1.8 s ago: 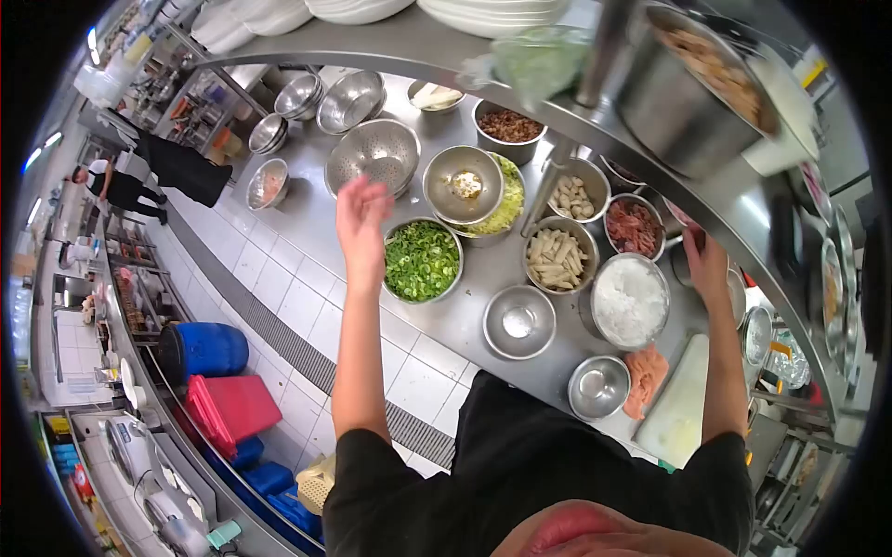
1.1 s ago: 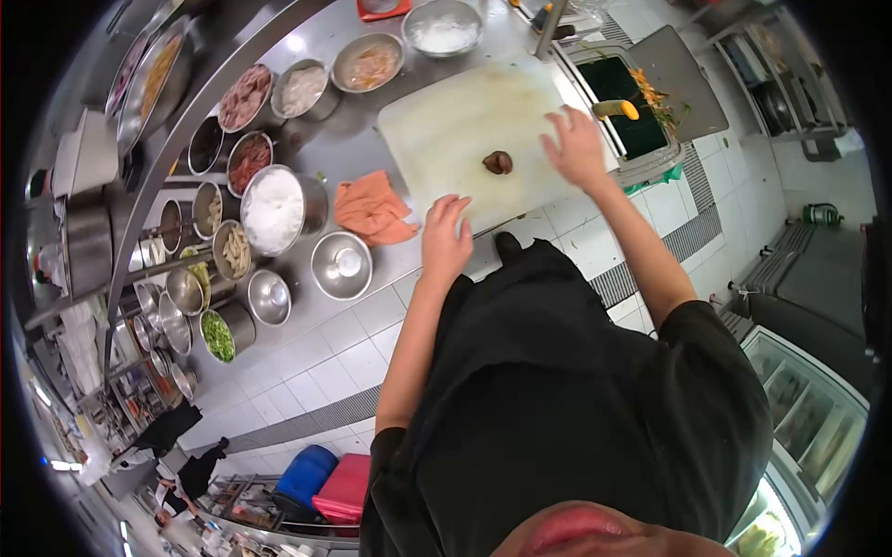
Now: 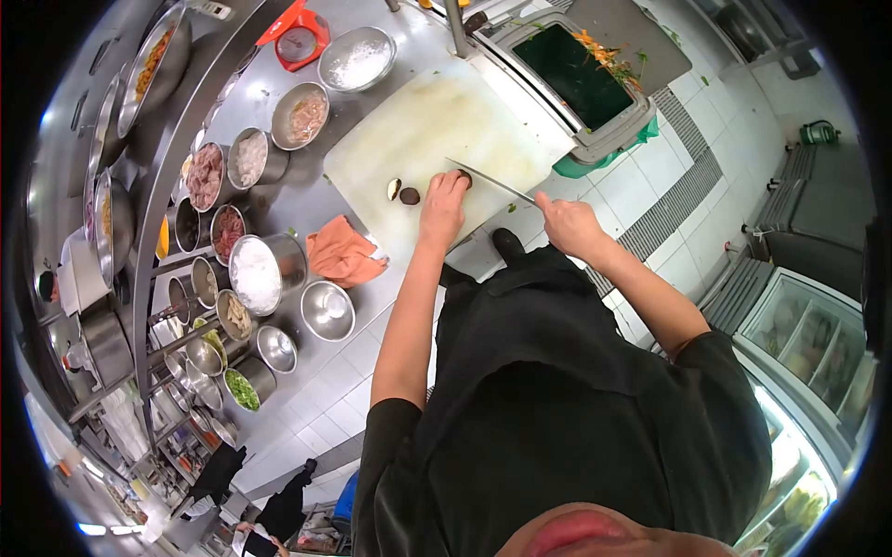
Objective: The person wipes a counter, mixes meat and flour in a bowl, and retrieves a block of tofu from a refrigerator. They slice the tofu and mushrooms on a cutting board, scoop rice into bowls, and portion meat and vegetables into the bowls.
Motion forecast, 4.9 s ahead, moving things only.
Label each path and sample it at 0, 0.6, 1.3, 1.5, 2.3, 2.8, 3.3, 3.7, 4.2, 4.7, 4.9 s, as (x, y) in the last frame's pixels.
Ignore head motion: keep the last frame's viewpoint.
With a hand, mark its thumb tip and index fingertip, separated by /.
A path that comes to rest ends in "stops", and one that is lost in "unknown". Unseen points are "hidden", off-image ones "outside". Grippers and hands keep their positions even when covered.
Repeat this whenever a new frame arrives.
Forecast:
dark mushrooms: (429, 188) (430, 188) (436, 184) (434, 182) (449, 176) (449, 177) (452, 175) (451, 178) (449, 179) (447, 178) (452, 171)
yellow-handled knife: (502, 187) (490, 189) (481, 191) (477, 191) (480, 197) (485, 206) (488, 218) (485, 207) (477, 207) (469, 203) (497, 196)
left hand: (455, 199)/(465, 182) (454, 199)/(464, 184) (451, 200)/(456, 188) (447, 200)/(451, 189) (442, 204)/(447, 194) (442, 206)/(444, 198) (404, 191)/(397, 174) (431, 219)/(433, 207) (430, 213)/(433, 202) (441, 217)/(440, 206) (462, 208)/(456, 185)
right hand: (556, 219)/(549, 206) (541, 214)/(534, 203) (540, 216)/(530, 206) (531, 213)/(522, 201) (537, 220)/(526, 209) (531, 227)/(521, 212) (535, 237)/(531, 224) (540, 229)/(529, 217) (531, 223)/(518, 212) (521, 217)/(507, 206) (540, 210)/(528, 198)

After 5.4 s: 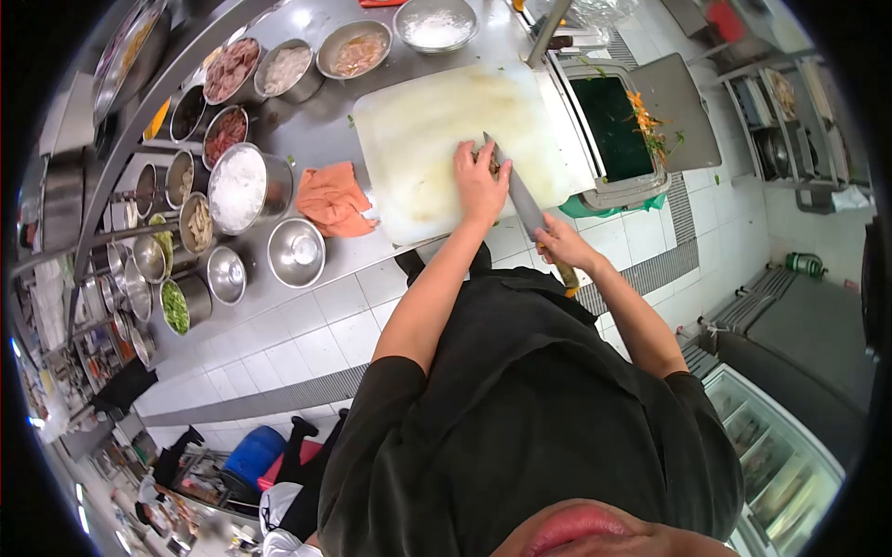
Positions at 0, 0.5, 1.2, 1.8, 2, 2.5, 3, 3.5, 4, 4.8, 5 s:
dark mushrooms: (492, 163) (406, 174) (299, 253) (397, 225) (495, 229) (594, 315) (655, 406) (671, 473) (732, 420) (692, 351) (657, 373)
yellow-handled knife: (527, 206) (477, 215) (485, 106) (503, 119) stops
small steel bowl: (295, 252) (295, 252) (300, 251) (406, 222) (508, 235) (603, 311) (662, 405) (677, 470) (735, 421) (698, 353) (663, 375)
glass refrigerator door: (657, 529) (657, 529) (657, 529) (657, 529) (657, 529) (657, 529) (654, 541) (773, 439) stops
left hand: (504, 162)/(489, 144) (405, 171)/(392, 163) (292, 279)/(277, 274) (382, 245)/(369, 215) (479, 242)/(485, 206) (581, 319)/(609, 295) (647, 417)/(666, 400) (662, 482)/(668, 475) (731, 430)/(733, 423) (695, 370)/(698, 345) (661, 388)/(666, 362)
right hand: (537, 231)/(539, 232) (462, 234)/(469, 228) (502, 152)/(502, 129) (472, 187)/(459, 175) (537, 253)/(538, 238) (619, 550)/outside outside outside outside outside outside

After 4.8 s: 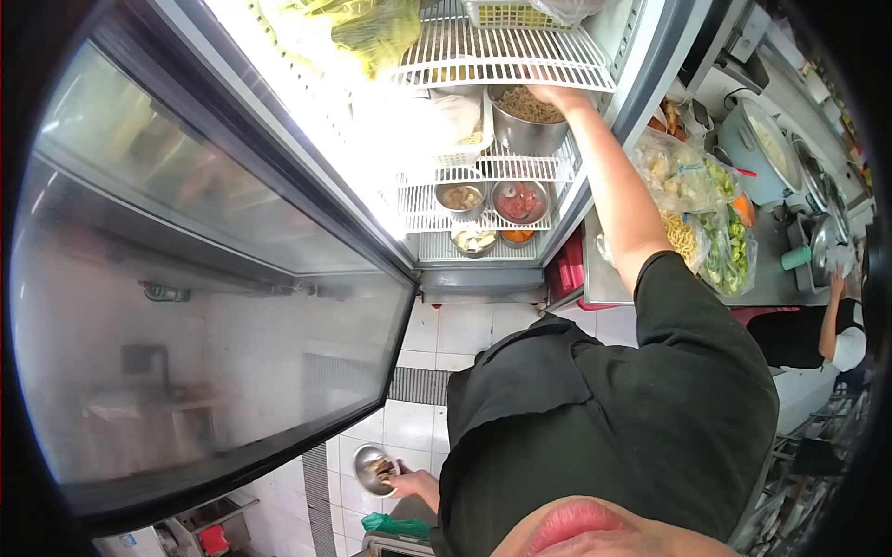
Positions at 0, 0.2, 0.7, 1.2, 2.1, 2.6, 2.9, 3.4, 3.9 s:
dark mushrooms: (381, 469) (421, 436) (421, 372) (462, 262) hidden hidden hidden hidden hidden
small steel bowl: (375, 469) (414, 432) (418, 370) (468, 260) (484, 253) (476, 262) (539, 303) (666, 381) (723, 496)
handful of bean sprouts: hidden hidden (535, 98) (528, 92) (484, 249) (479, 261) (541, 303) (667, 381) (723, 496)
left hand: (386, 471)/(377, 483) (427, 445)/(411, 454) (427, 395)/(400, 383) (459, 289)/(440, 263) (473, 287)/(454, 251) (469, 290)/(449, 259) (527, 326)/(518, 287) (650, 398)/(658, 366) (719, 486)/(729, 475)
right hand: (510, 79)/(513, 63) (502, 86)/(504, 80) (519, 100)/(517, 82) (514, 73)/(518, 62) (537, 85)/(537, 78) (519, 163)/(524, 162) (569, 315)/(571, 299) (678, 454)/(680, 452) (716, 516)/(712, 515)

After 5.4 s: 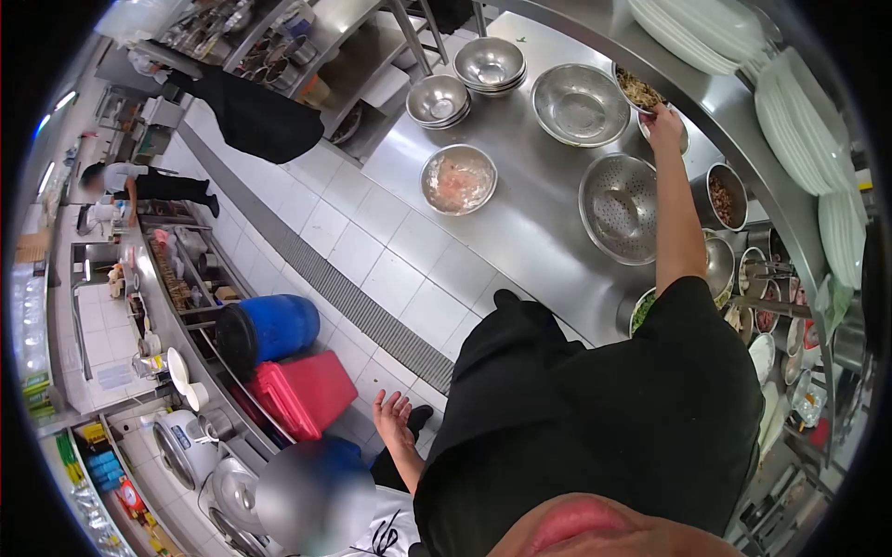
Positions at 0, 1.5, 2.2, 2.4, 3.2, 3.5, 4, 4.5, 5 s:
small steel bowl: (638, 88) (552, 174) (671, 132) (657, 127) (659, 161) stops
handful of bean sprouts: (638, 89) (553, 173) (673, 131) (657, 127) (659, 161) stops
steel bowl of tofu: (661, 134) (521, 164) hidden hidden (639, 104) stops
clean steel mixing bowl: (436, 100) (436, 100) (436, 100) (436, 100) (438, 99) (439, 99) (425, 88) (470, 175) (590, 258)
left hand: (390, 400)/(384, 390) (366, 311)/(363, 299) (348, 307)/(344, 298) (360, 299)/(355, 291) (423, 115)/(410, 108) (416, 106)/(407, 99) (404, 102)/(393, 92) (443, 196)/(441, 159) (565, 275)/(576, 240)
right hand: (655, 102)/(657, 102) (573, 198)/(581, 179) (676, 147)/(674, 143) (667, 139)/(665, 134) (684, 203)/(688, 198) (570, 285)/(581, 274) (556, 303)/(555, 275) (635, 300)/(648, 292) (719, 291)/(724, 293)

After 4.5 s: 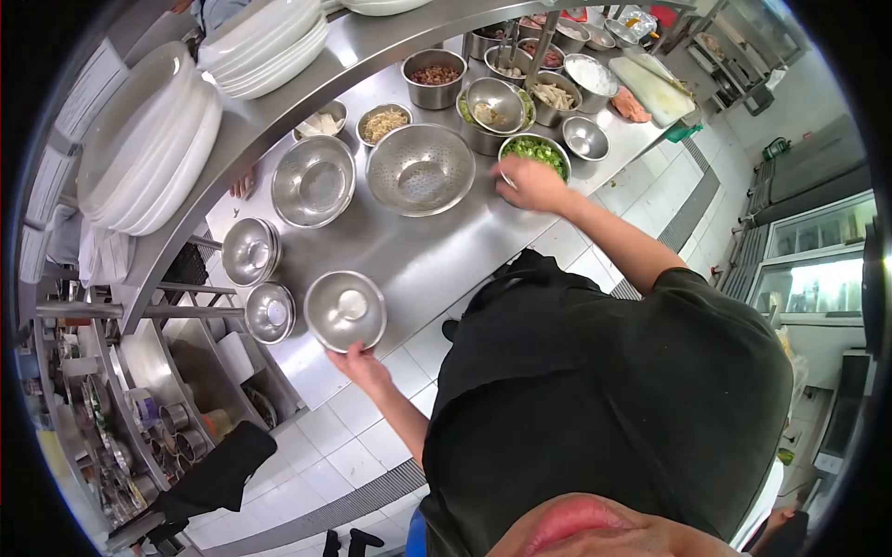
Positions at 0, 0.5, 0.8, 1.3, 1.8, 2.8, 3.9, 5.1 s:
clean steel mixing bowl: (346, 311) (453, 221) (476, 216) (486, 279) (473, 147) (477, 183) (508, 147) (513, 203)
steel bowl with food residue: (495, 106) (487, 102) (471, 217) (482, 284) (470, 146) (474, 184) (539, 186) hidden
portion of chopped meat: hidden hidden hidden hidden (452, 70) (483, 186) (544, 178) hidden
left hand: (358, 342)/(322, 333) (464, 248)/(434, 228) (484, 229)/(463, 227) (504, 300)/(484, 302) (478, 163)/(465, 161) (483, 203)/(475, 200) (529, 199)/(507, 182) (520, 230)/(506, 217)
right hand: (503, 186)/(499, 172) (515, 100)/(517, 95) (488, 112)/(478, 108) (418, 88)/(416, 80) (441, 65)/(439, 64) (438, 89)/(431, 87) (535, 133)/(514, 125) (504, 112)/(492, 100)

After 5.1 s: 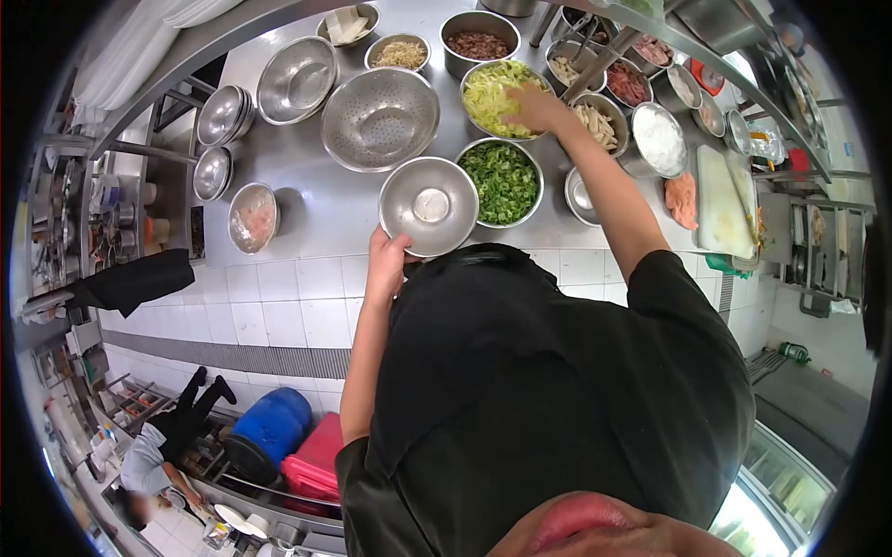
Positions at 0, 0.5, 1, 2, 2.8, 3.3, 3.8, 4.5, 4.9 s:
clean steel mixing bowl: (428, 206) (441, 184) (429, 189) (433, 258) (375, 438) (398, 502) (370, 525) (367, 555) outside
handful of shredded cabbage: (513, 106) (545, 78) (432, 192) (445, 274) (381, 434) (399, 499) (366, 523) (364, 554) outside
handful of chopped greens: hidden hidden hidden (422, 278) (374, 442) (399, 505) (374, 526) (371, 556) outside
left hand: (407, 239)/(409, 216) (424, 216)/(424, 195) (417, 222)/(418, 203) (428, 291)/(426, 267) (401, 458)/(371, 457) (422, 501)/(404, 505) (389, 527)/(381, 530) (375, 553)/(382, 556) outside
right hand: (516, 109)/(512, 89) (539, 91)/(540, 75) (484, 173)/(473, 149) (443, 268)/(426, 259) (354, 421)/(351, 411) (389, 500)/(369, 498) (295, 509)/(286, 507) outside outside

